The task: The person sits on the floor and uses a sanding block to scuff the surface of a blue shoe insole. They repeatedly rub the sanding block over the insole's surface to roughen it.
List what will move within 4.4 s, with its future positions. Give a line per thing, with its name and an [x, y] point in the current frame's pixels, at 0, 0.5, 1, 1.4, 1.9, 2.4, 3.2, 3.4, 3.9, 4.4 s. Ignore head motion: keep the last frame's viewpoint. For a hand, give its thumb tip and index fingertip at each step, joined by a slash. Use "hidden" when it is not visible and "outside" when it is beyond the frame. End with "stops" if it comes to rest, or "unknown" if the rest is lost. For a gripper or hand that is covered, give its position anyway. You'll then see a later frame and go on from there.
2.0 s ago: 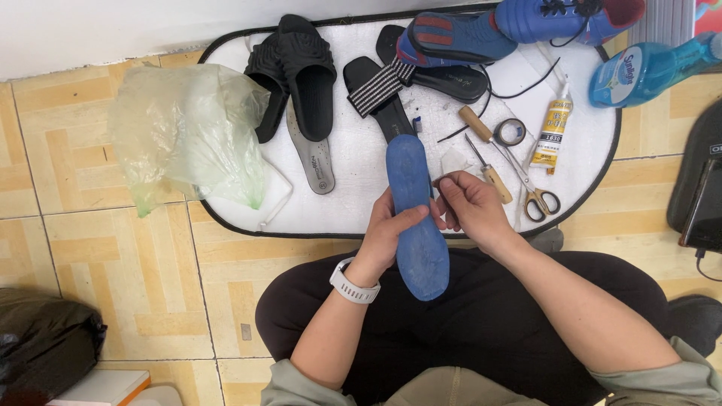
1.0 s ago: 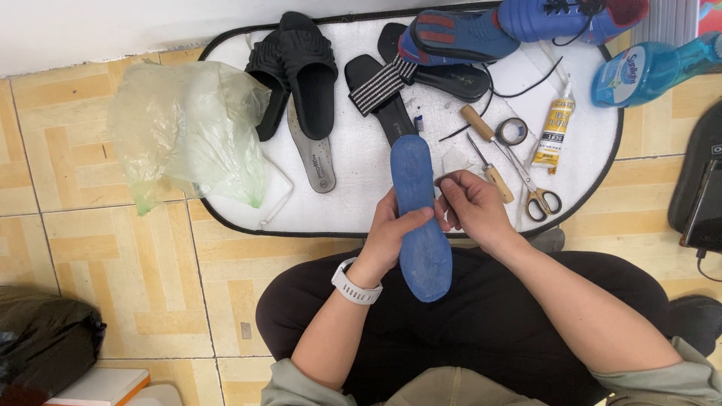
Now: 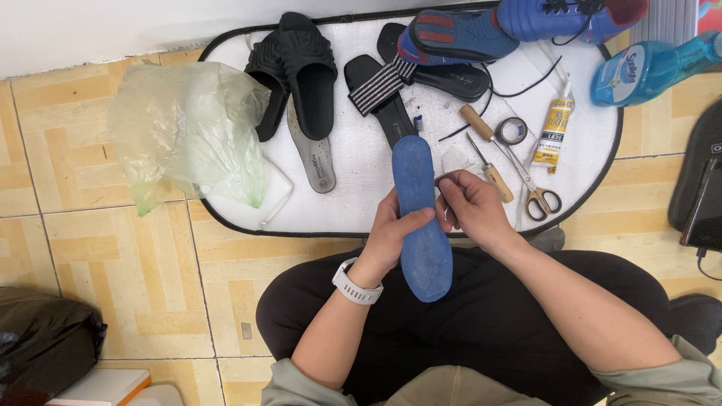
blue shoe insole: [422, 219] [420, 222] [425, 238] [425, 242] [417, 238] [423, 237] [420, 236] [427, 236] [423, 241] [431, 241]
dark red sanding strip: [442, 182] [447, 175] [458, 179] [469, 187] [437, 230] [471, 186] [444, 224] [472, 190] [436, 239] [481, 183]
left hand: [447, 210]/[439, 196] [425, 199]/[436, 203] [409, 205]/[446, 191] [412, 207]/[452, 205] [404, 201]/[440, 197] [412, 198]/[450, 196] [410, 195]/[445, 189] [413, 204]/[452, 197] [415, 198]/[445, 200] [424, 204]/[460, 218]
right hand: [444, 182]/[434, 191] [456, 177]/[442, 174] [464, 179]/[451, 190] [457, 217]/[445, 219] [426, 259]/[418, 256] [466, 209]/[448, 212] [435, 249]/[430, 249] [473, 205]/[462, 207] [419, 271]/[415, 266] [461, 216]/[454, 212]

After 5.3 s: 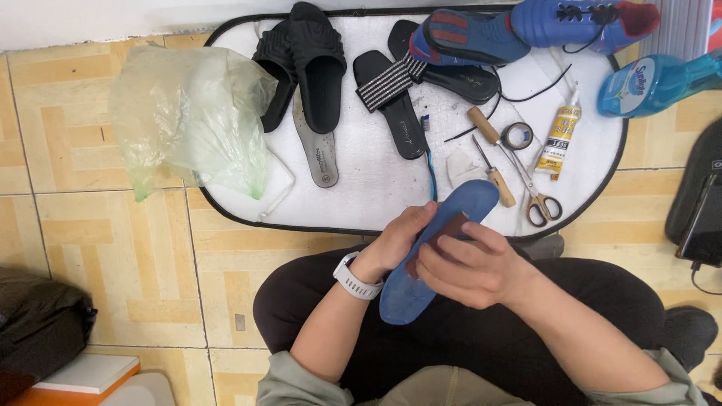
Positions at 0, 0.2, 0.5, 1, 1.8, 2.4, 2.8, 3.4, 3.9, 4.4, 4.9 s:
dark red sanding strip: [440, 240] [486, 189] [487, 187] [438, 239] [476, 195] [459, 210] [478, 193] [455, 214] [448, 221] [437, 234] [481, 191]
left hand: [436, 203]/[462, 216] [438, 204]/[469, 222] [435, 207]/[462, 240] [438, 210]/[462, 222] [435, 209]/[461, 234] [435, 210]/[462, 235] [436, 208]/[460, 237] [433, 209]/[458, 236] [433, 205]/[457, 228] [429, 206]/[455, 220] [424, 199]/[463, 223]
right hand: [426, 266]/[426, 259] [457, 229]/[455, 218] [465, 222]/[459, 215] [426, 271]/[425, 260] [454, 232]/[446, 228] [444, 258]/[438, 241] [453, 233]/[449, 227] [439, 243]/[435, 246] [438, 246]/[433, 242] [427, 265]/[418, 259] [454, 224]/[449, 223]

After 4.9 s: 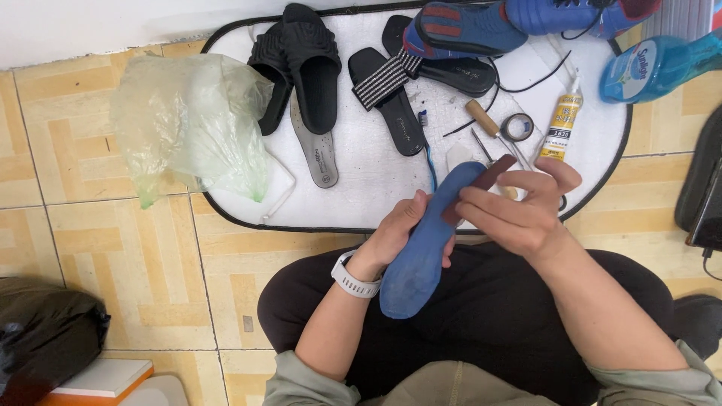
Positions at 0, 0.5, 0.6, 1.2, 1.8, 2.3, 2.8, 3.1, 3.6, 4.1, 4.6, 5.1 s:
dark red sanding strip: [479, 187] [445, 224] [437, 235] [447, 225] [482, 183] [440, 230] [433, 234] [425, 246] [473, 185] [454, 205] [449, 216] [469, 195]
left hand: [423, 197]/[464, 220] [418, 198]/[449, 220] [414, 196]/[442, 219] [432, 203]/[454, 229] [431, 199]/[456, 237] [434, 197]/[461, 236] [434, 203]/[455, 225] [432, 200]/[445, 211] [430, 196]/[459, 231] [419, 191]/[456, 212] [412, 193]/[432, 220] [416, 188]/[438, 221]
right hand: [454, 221]/[449, 221] [438, 254]/[433, 250] [430, 263]/[422, 259] [436, 252]/[431, 248] [461, 221]/[452, 213] [430, 261]/[426, 253] [423, 267]/[417, 260] [417, 273]/[412, 269] [455, 221]/[443, 217] [449, 241]/[440, 226] [439, 244]/[433, 242] [449, 226]/[443, 224]

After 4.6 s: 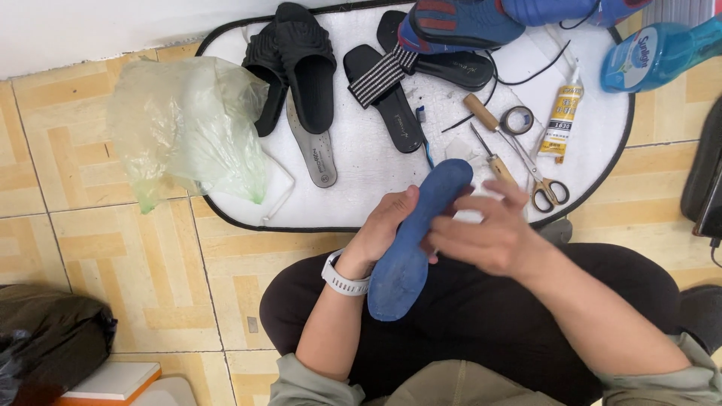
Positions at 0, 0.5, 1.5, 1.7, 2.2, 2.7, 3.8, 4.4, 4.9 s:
dark red sanding strip: [447, 214] [466, 192] [470, 176] [424, 237] [433, 227] [464, 181] [424, 233] [460, 190] [427, 237]
left hand: [410, 191]/[431, 218] [413, 186]/[436, 219] [419, 182]/[452, 219] [414, 188]/[431, 206] [419, 186]/[437, 200] [421, 187]/[454, 217] [427, 186]/[440, 202] [420, 188]/[445, 212] [406, 188]/[423, 208]
right hand: [437, 243]/[431, 241] [447, 224]/[441, 222] [455, 219]/[444, 208] [414, 267]/[408, 265] [423, 258]/[417, 252] [458, 194]/[448, 199] [418, 267]/[412, 266] [437, 226]/[441, 222] [414, 265]/[410, 266]

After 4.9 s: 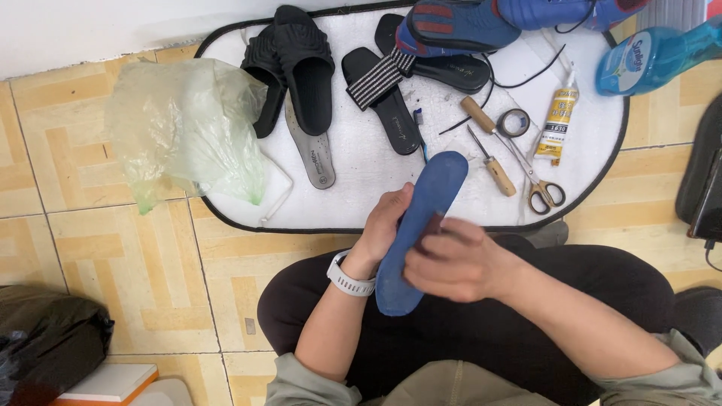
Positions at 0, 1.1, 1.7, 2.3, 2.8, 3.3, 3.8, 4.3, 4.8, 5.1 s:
blue shoe insole: [415, 232] [418, 234] [425, 237] [425, 236] [428, 235] [430, 242] [427, 240] [428, 240] [422, 236] [424, 231]
dark red sanding strip: [426, 237] [440, 222] [466, 187] [425, 232] [476, 172] [437, 226] [456, 188] [426, 232] [428, 229] [502, 150]
left hand: [405, 188]/[422, 209] [417, 183]/[435, 217] [430, 185]/[447, 233] [425, 188]/[439, 221] [433, 188]/[452, 229] [434, 198]/[454, 228] [436, 197]/[457, 223] [426, 190]/[442, 222] [414, 187]/[424, 221] [417, 185]/[444, 221]
right hand: [413, 265]/[410, 265] [427, 253]/[423, 249] [446, 231]/[438, 224] [421, 257]/[412, 255] [452, 204]/[445, 205] [429, 251]/[425, 246] [439, 231]/[438, 226] [423, 268]/[416, 260] [422, 259]/[415, 252] [471, 171]/[477, 168]

